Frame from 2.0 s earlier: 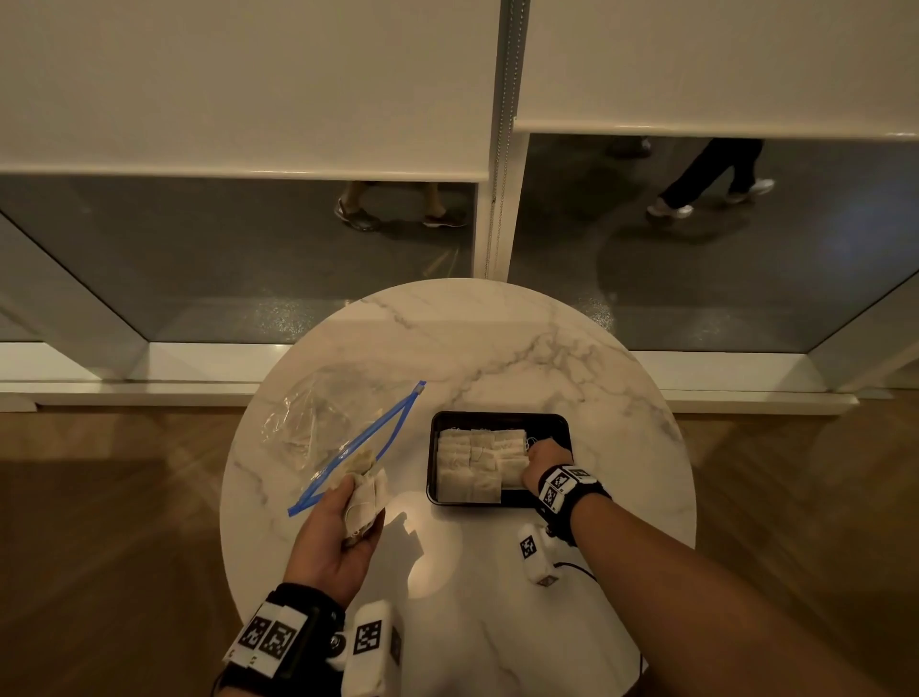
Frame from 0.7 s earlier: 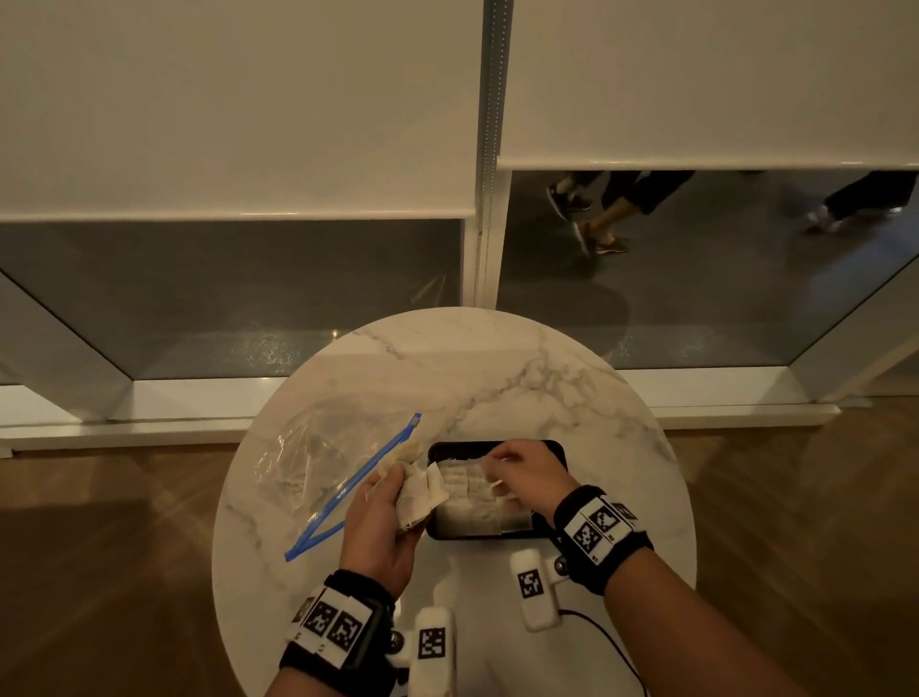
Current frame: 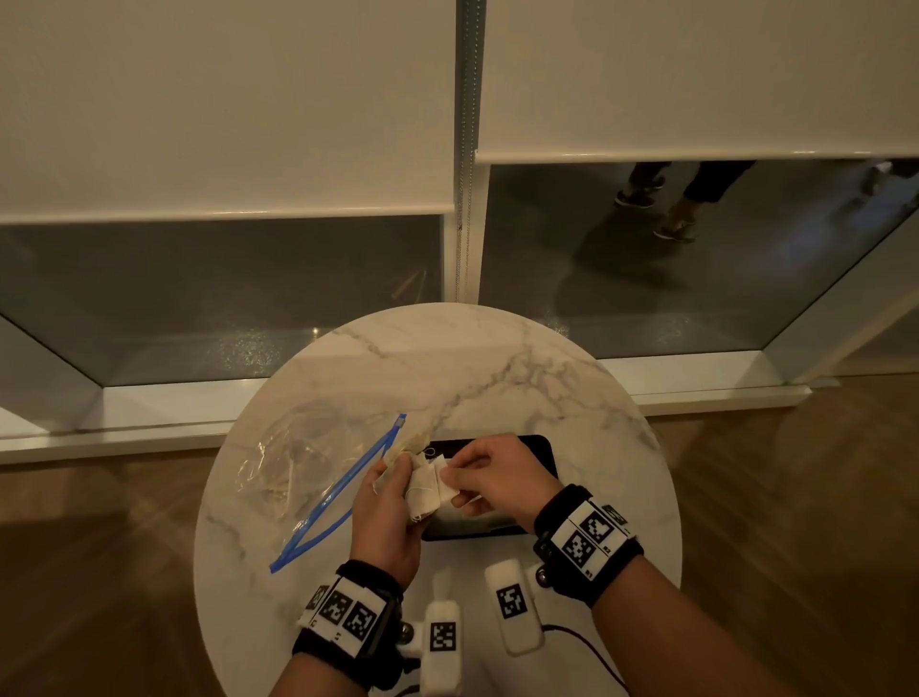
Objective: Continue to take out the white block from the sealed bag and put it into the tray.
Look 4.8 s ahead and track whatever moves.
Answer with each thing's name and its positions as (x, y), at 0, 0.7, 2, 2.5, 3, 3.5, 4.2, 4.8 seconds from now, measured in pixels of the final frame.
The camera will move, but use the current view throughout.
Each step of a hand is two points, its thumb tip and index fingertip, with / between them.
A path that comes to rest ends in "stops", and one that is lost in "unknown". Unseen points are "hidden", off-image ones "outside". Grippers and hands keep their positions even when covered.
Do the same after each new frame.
bunch of white sachets: (418, 483) (389, 486) (382, 506) (391, 523) (408, 529) (408, 534) (444, 506) (440, 500)
white square sachet: (437, 480) (475, 409) (503, 512) (505, 515) (505, 516) (504, 516) hidden hidden
white square sachet: hidden hidden hidden hidden hidden hidden (463, 527) (478, 510)
left hand: (405, 460)/(415, 453) (385, 469)/(393, 463) (374, 485)/(381, 481) (388, 509)/(396, 507) (401, 512)/(407, 511) (402, 518)/(408, 511) (444, 497)/(448, 488) (438, 483)/(447, 476)
right hand: (443, 471)/(447, 470) (491, 417)/(492, 414) (523, 493)/(526, 487) (518, 507)/(527, 500) (518, 508)/(523, 500) (512, 510)/(516, 498) (466, 527)/(474, 519) (490, 507)/(491, 502)

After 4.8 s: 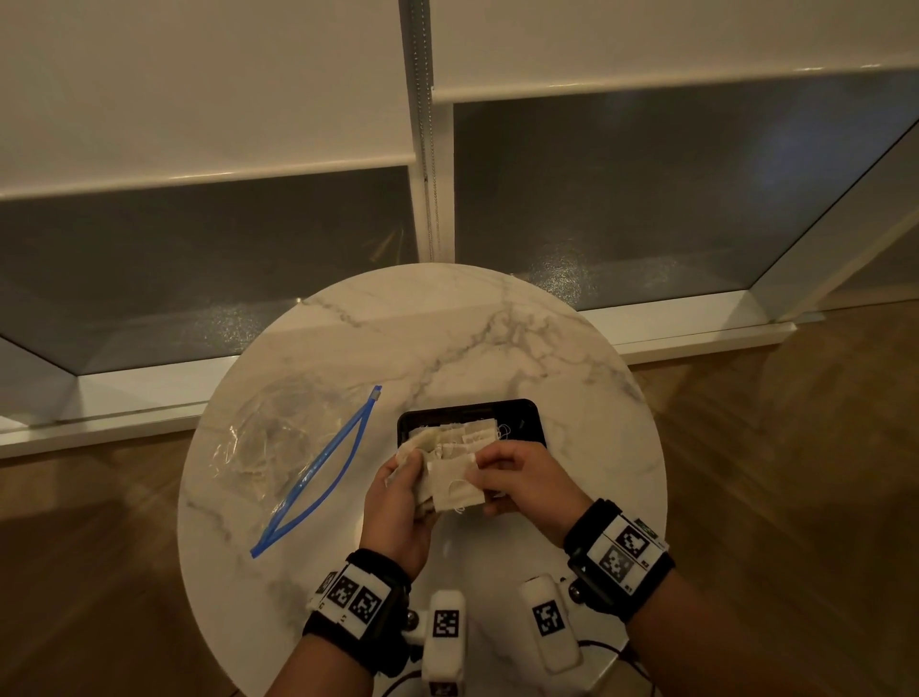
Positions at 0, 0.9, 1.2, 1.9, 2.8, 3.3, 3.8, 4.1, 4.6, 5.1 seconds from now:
bunch of white sachets: (419, 471) (405, 478) (403, 482) (392, 487) (402, 483) (412, 479) (415, 478) (417, 472) (415, 466) (415, 478)
white square sachet: (455, 481) (521, 429) (516, 431) (508, 430) stops
white square sachet: hidden hidden hidden hidden hidden hidden (424, 486) (423, 478) (430, 468) (461, 444)
left hand: (415, 455)/(426, 447) (398, 463)/(406, 454) (396, 467)/(403, 459) (380, 473)/(388, 463) (387, 462)/(399, 450) (397, 459)/(413, 441) (401, 462)/(416, 444) (402, 457)/(419, 436) (402, 449)/(419, 431) (403, 462)/(411, 450)
right hand: (468, 477)/(469, 471) (530, 433)/(528, 425) (518, 424)/(518, 426) (523, 417)/(511, 416) (479, 422)/(478, 424) (427, 487)/(438, 478) (436, 481)/(437, 492) (437, 473)/(437, 488) (432, 482)/(448, 476) (470, 444)/(490, 443)

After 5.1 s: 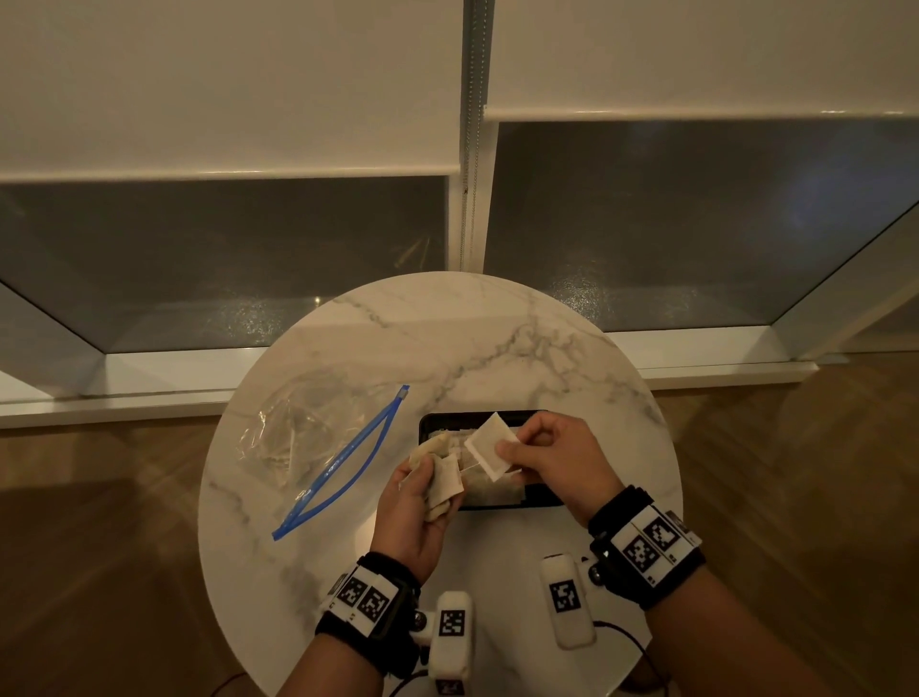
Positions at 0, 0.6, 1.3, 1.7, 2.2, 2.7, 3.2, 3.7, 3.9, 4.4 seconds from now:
bunch of white sachets: (438, 477) (409, 492) (409, 485) (411, 494) (411, 502) (409, 500) (406, 501) (427, 484) (427, 486) (425, 494)
white square sachet: (492, 446) (561, 426) (547, 419) (535, 441) (531, 442) (530, 446) (529, 445) (532, 446) (533, 446) hidden
white square sachet: hidden hidden hidden hidden hidden hidden hidden hidden (444, 480) (503, 512)
left hand: (428, 460)/(435, 450) (398, 478)/(406, 465) (399, 470)/(407, 459) (399, 483)/(407, 471) (401, 488)/(408, 478) (399, 485)/(407, 474) (392, 485)/(401, 474) (413, 458)/(433, 446) (419, 460)/(440, 448) (413, 472)/(431, 458)
right hand: (499, 448)/(519, 447) (570, 434)/(562, 416) (548, 416)/(551, 412) (539, 428)/(536, 429) (533, 438)/(526, 437) (540, 438)/(529, 436) (541, 423)/(529, 423) (462, 448)/(463, 453) (436, 490)/(451, 487) (482, 481)/(491, 479)

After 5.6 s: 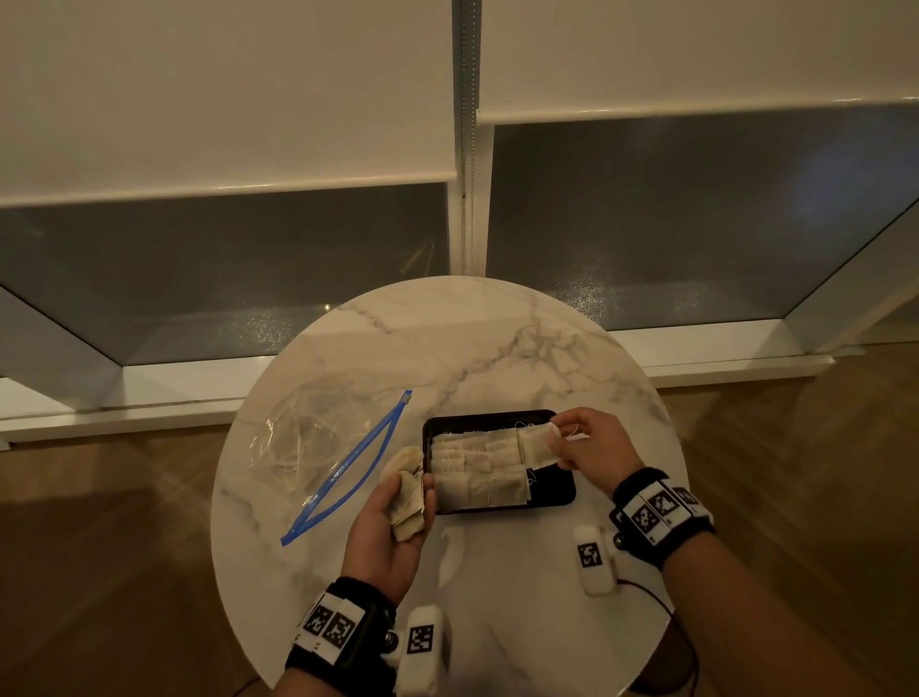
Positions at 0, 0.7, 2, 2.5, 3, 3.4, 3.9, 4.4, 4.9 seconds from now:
black plastic tray: (498, 461) (498, 461) (498, 460) (481, 492) (471, 504) stops
bunch of white sachets: (406, 496) (390, 496) (395, 502) (397, 512) (411, 520) (460, 522) (455, 544) (451, 563) (405, 566)
white square sachet: (540, 444) (540, 454) (523, 491) stops
white square sachet: hidden hidden hidden hidden hidden (472, 525) (537, 553) (582, 524) (541, 508)
left hand: (399, 476)/(414, 466) (381, 475)/(397, 465) (386, 481)/(402, 471) (388, 492)/(403, 481) (404, 500)/(419, 483) (450, 500)/(467, 475) (447, 523)/(461, 498) (446, 546)/(463, 518) (396, 544)/(417, 524)
right hand: (549, 438)/(551, 426) (539, 442)/(529, 444) (558, 433)/(566, 408) (555, 514)/(546, 490) (537, 512)/(554, 489) (469, 531)/(478, 531) (540, 537)/(548, 538) (571, 547)/(571, 496) (546, 498)/(543, 489)

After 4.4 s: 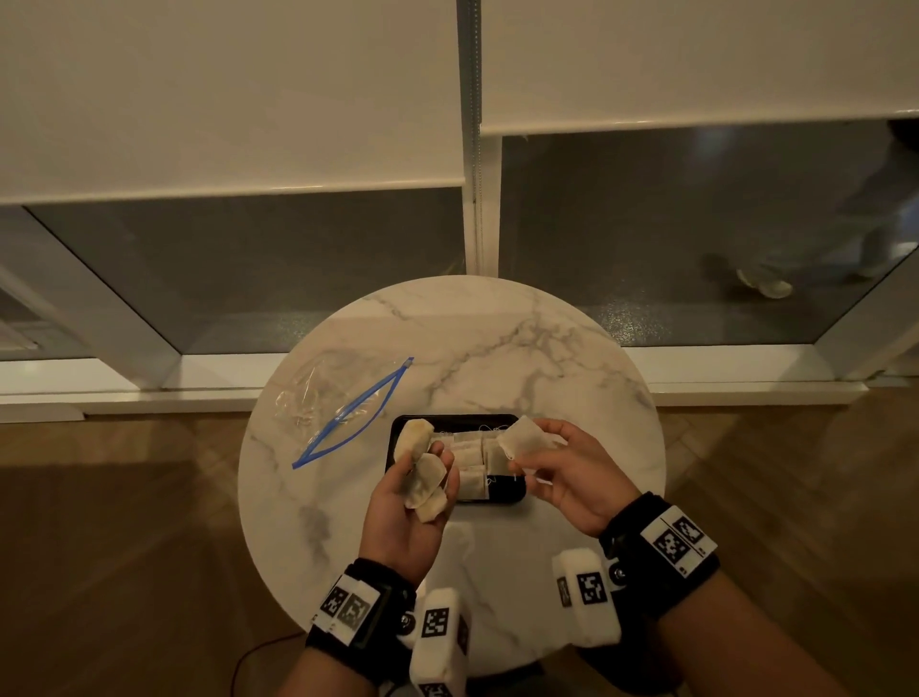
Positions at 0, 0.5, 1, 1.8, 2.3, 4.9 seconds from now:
bunch of white sachets: (421, 471) (387, 479) (365, 471) (349, 466) (356, 447) hidden
white square sachet: (527, 440) (505, 442) (497, 459) (490, 460) (490, 460) hidden
left hand: (416, 453)/(437, 442) (380, 458)/(401, 451) (364, 450)/(379, 441) (350, 441)/(365, 434) (351, 426)/(375, 419) (306, 434)/(305, 421)
right hand: (519, 461)/(526, 426) (513, 439)/(511, 432) (513, 449)/(502, 450) (506, 447)/(494, 448) (498, 429)/(493, 424) (339, 369)/(341, 393)

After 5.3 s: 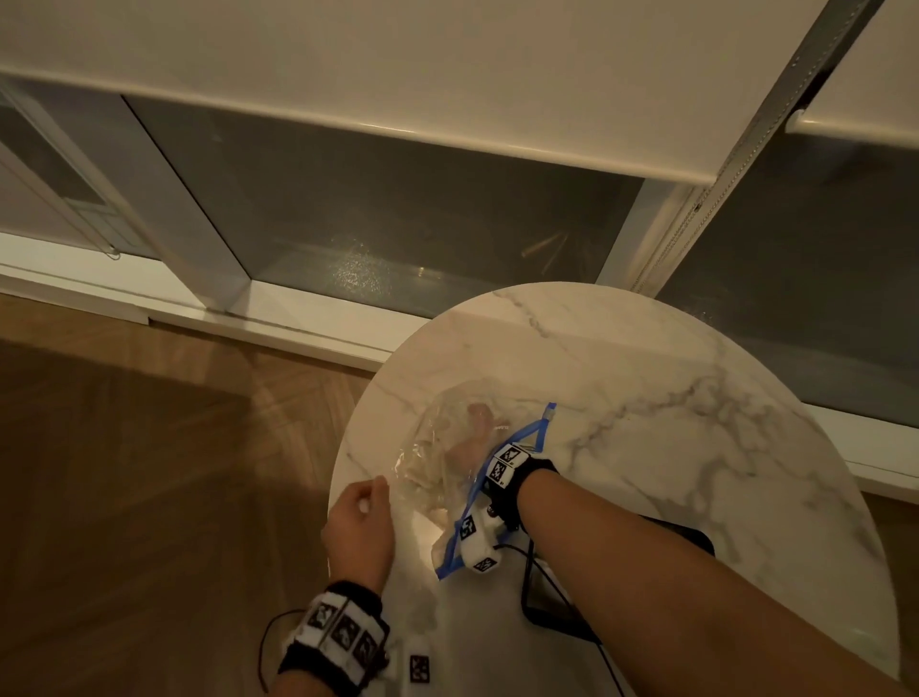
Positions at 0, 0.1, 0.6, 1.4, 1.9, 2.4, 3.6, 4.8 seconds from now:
clear zip bag with blue seal: (468, 463) (467, 463) (473, 467) (474, 457) (473, 451) (462, 447) (509, 496) (509, 496)
handful of white sachets: hidden hidden hidden (459, 464) (458, 448) (505, 516) (573, 646) (623, 672)
left hand: (380, 479)/(393, 493) (389, 485)/(398, 518) (415, 455)/(420, 460) (443, 435)/(457, 431) (397, 428)/(403, 435) (395, 436)/(393, 437) (539, 569)/(609, 586) (608, 612)/(614, 580)

